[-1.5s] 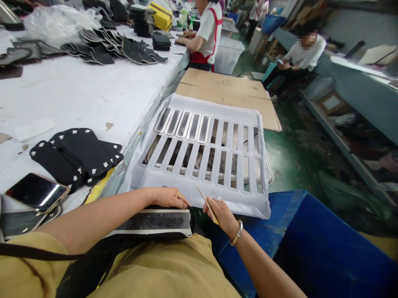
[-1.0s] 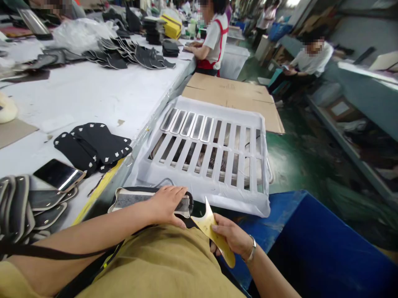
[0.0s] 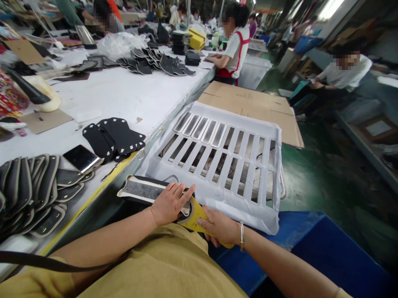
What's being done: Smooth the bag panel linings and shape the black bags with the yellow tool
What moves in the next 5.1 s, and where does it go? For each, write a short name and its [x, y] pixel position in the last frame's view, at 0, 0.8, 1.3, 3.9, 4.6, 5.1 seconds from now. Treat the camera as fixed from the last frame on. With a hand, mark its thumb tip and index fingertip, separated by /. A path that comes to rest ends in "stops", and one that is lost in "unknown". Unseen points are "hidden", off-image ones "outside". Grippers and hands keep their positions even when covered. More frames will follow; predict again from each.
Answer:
yellow forked shaping tool: [202, 221] [200, 222] [200, 219] [196, 218] [197, 218] [194, 216]
left hand: [181, 208]/[195, 187] [180, 216]/[193, 188] [181, 233]/[190, 186] [175, 207]/[181, 203] [179, 209]/[180, 210] [178, 207]/[178, 209]
right hand: [198, 222]/[202, 223] [193, 220]/[197, 223] [192, 218]/[197, 221] [191, 217]/[189, 217] [191, 217]/[188, 216] [189, 216]/[186, 216]

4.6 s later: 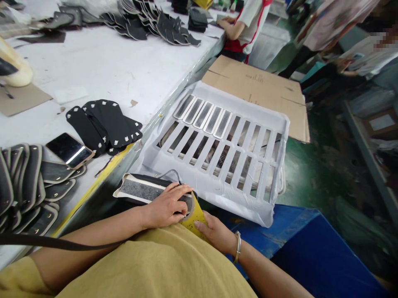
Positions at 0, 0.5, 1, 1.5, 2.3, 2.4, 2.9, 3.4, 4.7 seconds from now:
yellow forked shaping tool: [200, 223] [198, 220] hidden hidden [217, 214] [218, 221] [207, 210] [240, 218] [221, 208]
left hand: [182, 213]/[183, 214] [181, 212]/[181, 214] [180, 217]/[192, 193] [176, 218]/[191, 184] [181, 220]/[194, 191] [181, 218]/[194, 190] [184, 218]/[194, 190] [186, 225]/[191, 192] [182, 225]/[192, 195]

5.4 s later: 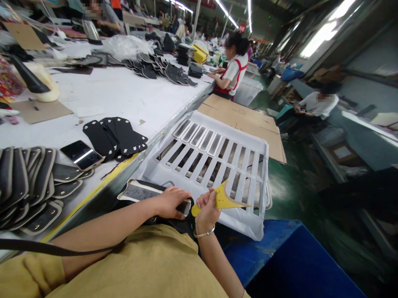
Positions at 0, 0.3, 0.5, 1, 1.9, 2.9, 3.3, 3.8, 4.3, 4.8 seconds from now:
black bag with grey cream-edged panel: [151, 195] [150, 196] [150, 196] [145, 205] [150, 200] [146, 196] [148, 195] [154, 197] [146, 203] [154, 203]
yellow forked shaping tool: [220, 199] [213, 189] [216, 187] [186, 178] [153, 181] [140, 176] [140, 178] [149, 187] [170, 197] [151, 222]
left hand: [182, 217]/[192, 197] [185, 217]/[191, 196] [185, 217]/[190, 197] [134, 174]/[140, 162] [118, 172]/[139, 177] [119, 172]/[132, 176] [119, 176]/[132, 178] [127, 178]/[137, 175] [126, 176]/[136, 177] [128, 202]/[131, 192]
right hand: [216, 190]/[210, 190] [208, 183]/[203, 184] [209, 179]/[206, 180] [177, 176]/[180, 179] [144, 172]/[155, 177] [127, 170]/[139, 173] [126, 172]/[137, 174] [138, 177]/[148, 181] [165, 193]/[166, 194] [146, 217]/[152, 222]

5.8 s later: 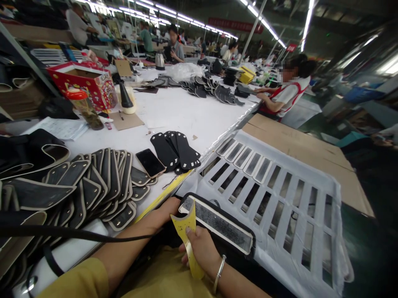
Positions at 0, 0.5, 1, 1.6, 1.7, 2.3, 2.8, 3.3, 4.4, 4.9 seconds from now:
black bag with grey cream-edged panel: [213, 231] [215, 230] [213, 226] [212, 223] [214, 223] [217, 228] [219, 229] [222, 232] [212, 237] [214, 237]
yellow forked shaping tool: [188, 236] [182, 230] [181, 228] [180, 226] [180, 226] [174, 227] [179, 223] [184, 228] [290, 244] [296, 245]
right hand: [187, 226]/[185, 232] [181, 220]/[180, 229] [179, 216]/[178, 228] [181, 213]/[178, 226] [181, 213]/[178, 226] [178, 213]/[166, 225] [177, 211]/[166, 227] [180, 213]/[173, 229] [286, 242]/[282, 246] [273, 229]/[264, 225]

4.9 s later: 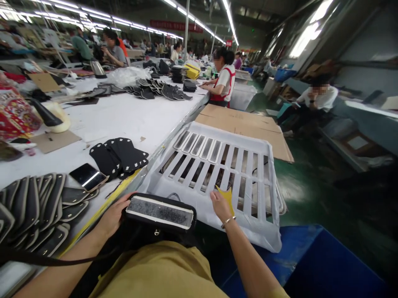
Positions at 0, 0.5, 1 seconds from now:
left hand: [132, 202]/[136, 192] [128, 202]/[135, 193] [146, 230]/[155, 196]
right hand: [210, 195]/[207, 195] [189, 205]/[182, 206] [174, 235]/[177, 202]

